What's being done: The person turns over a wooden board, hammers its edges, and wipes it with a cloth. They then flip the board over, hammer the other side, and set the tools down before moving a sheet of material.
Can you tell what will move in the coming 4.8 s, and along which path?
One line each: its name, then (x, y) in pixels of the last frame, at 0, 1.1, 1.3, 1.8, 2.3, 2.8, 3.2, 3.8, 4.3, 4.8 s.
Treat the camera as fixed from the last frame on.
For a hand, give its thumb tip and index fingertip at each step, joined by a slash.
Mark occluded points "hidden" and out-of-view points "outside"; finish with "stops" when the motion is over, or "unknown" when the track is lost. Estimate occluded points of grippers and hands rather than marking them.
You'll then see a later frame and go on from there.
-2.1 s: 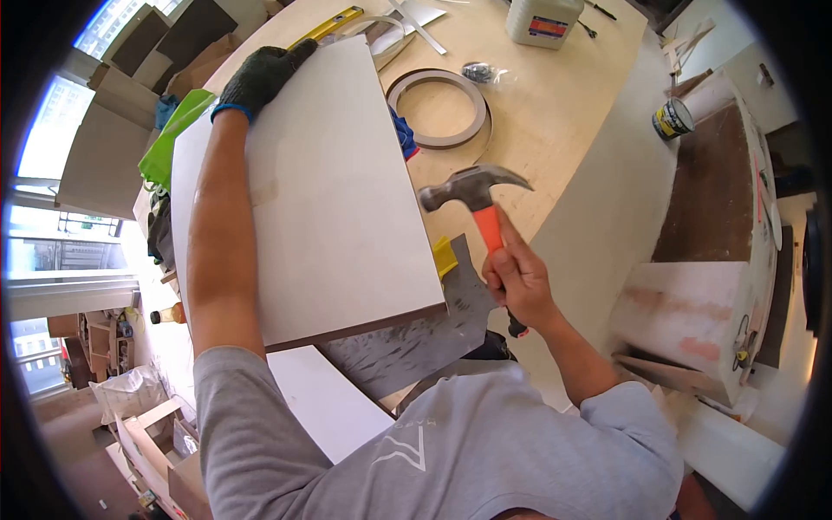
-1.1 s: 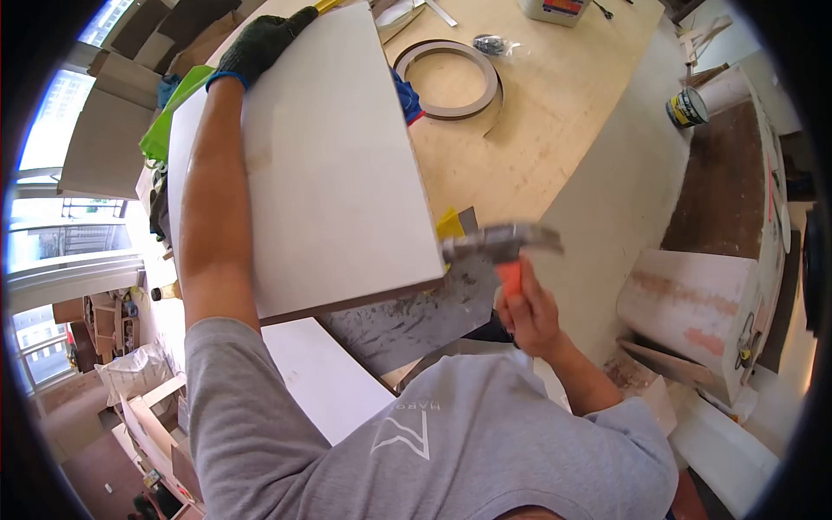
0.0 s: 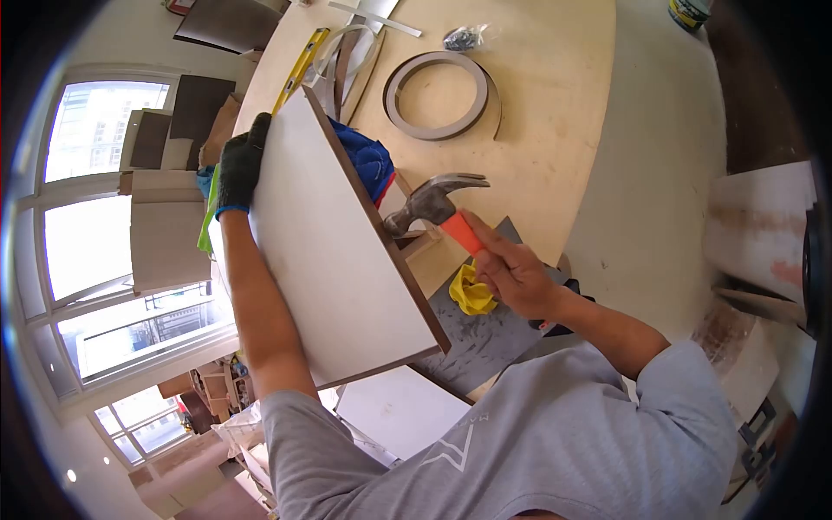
claw hammer with orange and black handle: (462, 234) (384, 119) (376, 117) (341, 84) (204, 245) (206, 388) (211, 322) (209, 307) (221, 306) (205, 303)
large white board with brown edges: (331, 253) (322, 244) (321, 244) (322, 245) (274, 344) (310, 273) (316, 275) (316, 273) (315, 271) hidden
left hand: (265, 117)/(264, 152) (260, 121)/(257, 151) (258, 121)/(255, 152) (245, 130)/(249, 138) (173, 302)/(202, 292) (227, 399)/(237, 398) (222, 336)/(235, 335) (220, 314)/(221, 305) (230, 322)/(228, 313) (218, 311)/(221, 302)
right hand: (484, 252)/(472, 202) (397, 137)/(388, 100) (385, 128)/(378, 93) (343, 95)/(332, 91) (176, 236)/(193, 248) (236, 259)/(224, 236) (231, 264)/(220, 241) unknown

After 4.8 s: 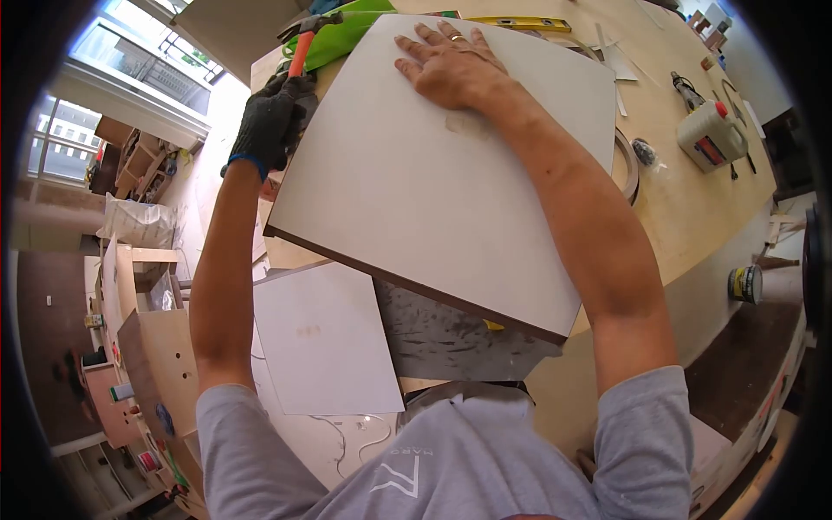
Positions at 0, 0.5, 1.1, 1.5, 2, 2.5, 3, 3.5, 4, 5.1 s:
claw hammer with orange and black handle: (298, 62) (324, 51) (302, 37) (295, 60) (314, 46) outside outside outside (310, 57) (305, 64)
left hand: (302, 83)/(306, 82) (316, 66)/(321, 75) (299, 56)/(304, 63) (293, 86)/(297, 88) (315, 62)/(315, 76) (385, 6)/(364, 20) (398, 4)/(383, 16) (372, 5)/(361, 18) (294, 77)/(300, 83) (303, 85)/(303, 86)

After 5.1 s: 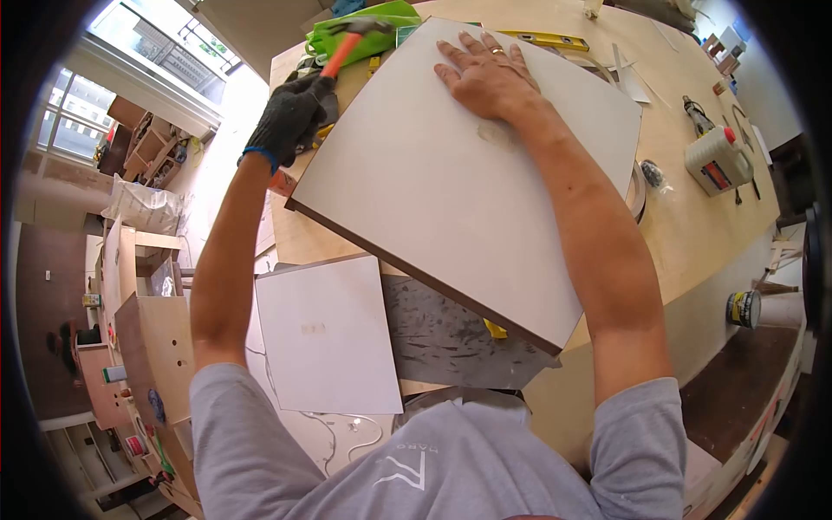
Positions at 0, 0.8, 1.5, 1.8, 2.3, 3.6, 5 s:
claw hammer with orange and black handle: (335, 62) (273, 157) (255, 203) (252, 226) (234, 244) (270, 185) (275, 185)
left hand: (333, 83)/(331, 84) (268, 182)/(270, 179) (250, 233)/(251, 226) (247, 259)/(246, 249) (235, 278)/(236, 267) (259, 216)/(262, 209) (262, 213)/(263, 206)

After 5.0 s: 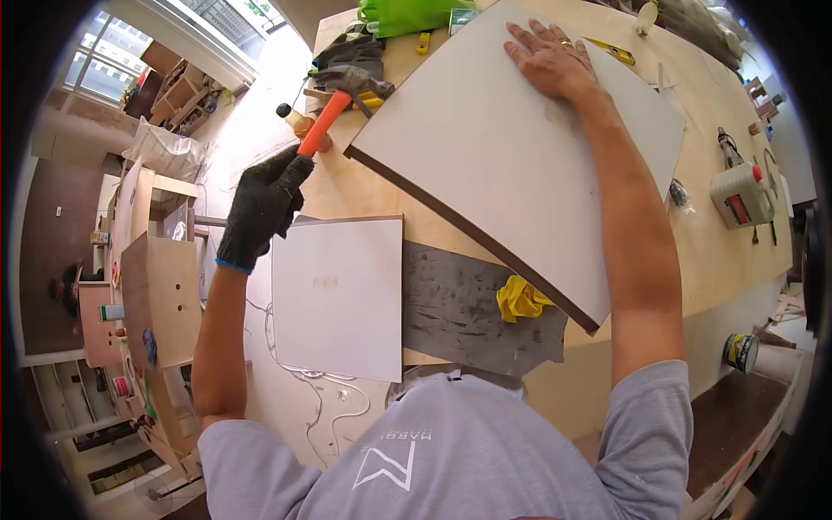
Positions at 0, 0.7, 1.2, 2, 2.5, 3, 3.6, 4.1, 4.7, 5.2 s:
claw hammer with orange and black handle: (320, 129) (338, 89) (363, 75) (361, 66) (394, 45) (357, 59) (332, 302) (330, 296) stops
large white board with brown edges: hidden hidden (520, 145) (523, 146) (524, 147) (522, 144) (538, 136) (561, 143) (554, 143) (534, 138)
yellow cloth: (521, 299) (521, 299) (521, 299) (521, 299) (521, 299) (521, 299) (521, 299) (521, 299) (530, 296) (549, 318)
left hand: (303, 152)/(303, 149) (328, 115)/(325, 114) (350, 91)/(346, 94) (352, 89)/(351, 94) (382, 59)/(378, 65) (348, 80)/(347, 91) (338, 332)/(334, 330) (379, 277)/(396, 255) (499, 187)/(502, 168) (468, 278)/(476, 250)

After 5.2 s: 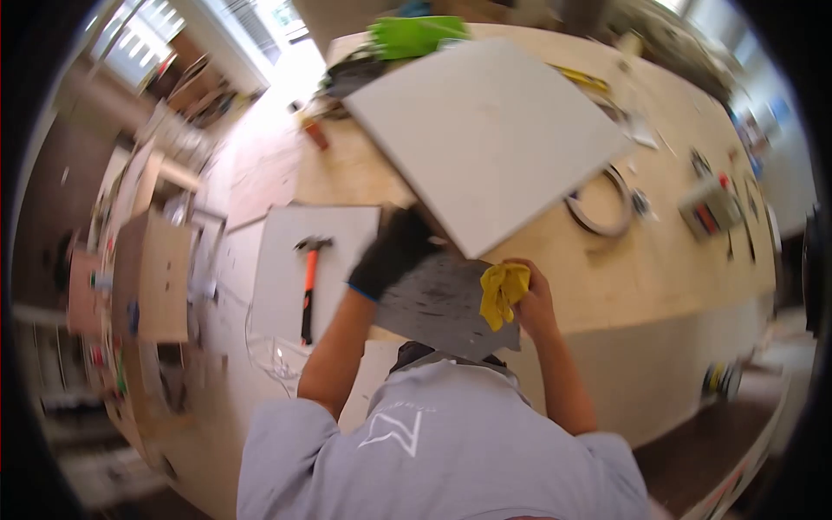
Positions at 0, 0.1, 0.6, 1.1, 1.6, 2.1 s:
yellow cloth: (502, 290) (455, 290) (319, 279) (309, 273) stops
left hand: (426, 241)/(436, 220) (443, 285)/(443, 255) (310, 242)/(303, 231) (433, 161)/(434, 144) (290, 228)/(270, 220) (268, 280)/(276, 286)
right hand: (505, 282)/(501, 261) (462, 293)/(454, 266) (546, 234)/(537, 224) (482, 294)/(495, 266) (524, 316)/(540, 301) (458, 345)/(451, 344)

